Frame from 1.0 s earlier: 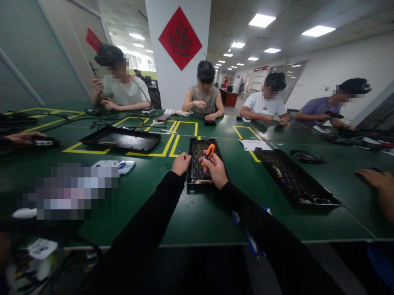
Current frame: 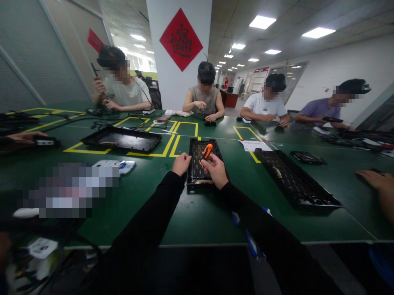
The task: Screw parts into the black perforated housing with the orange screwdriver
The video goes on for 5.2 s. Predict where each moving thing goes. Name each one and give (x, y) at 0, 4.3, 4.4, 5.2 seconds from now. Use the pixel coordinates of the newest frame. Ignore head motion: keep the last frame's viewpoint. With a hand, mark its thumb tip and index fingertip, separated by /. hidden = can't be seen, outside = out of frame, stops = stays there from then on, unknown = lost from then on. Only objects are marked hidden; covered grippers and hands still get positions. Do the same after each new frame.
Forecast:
left hand: (190, 156)/(188, 161) (219, 158)/(218, 165) (216, 147)/(220, 156) (192, 153)/(190, 161)

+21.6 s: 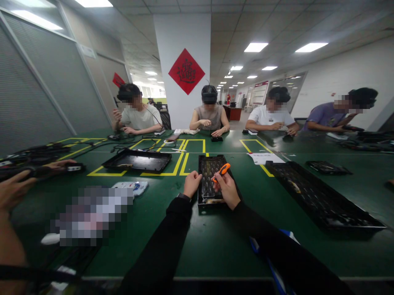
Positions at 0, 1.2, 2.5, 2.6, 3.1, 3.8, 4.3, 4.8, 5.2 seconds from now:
left hand: (201, 175)/(196, 180) (201, 175)/(197, 180) (207, 197)/(206, 198) (207, 198)/(206, 198) (207, 197)/(206, 198) (209, 196)/(208, 198) (209, 195)/(209, 196) (201, 175)/(201, 173) (200, 174)/(200, 170)
right hand: (218, 175)/(216, 175) (212, 183)/(211, 180) stops

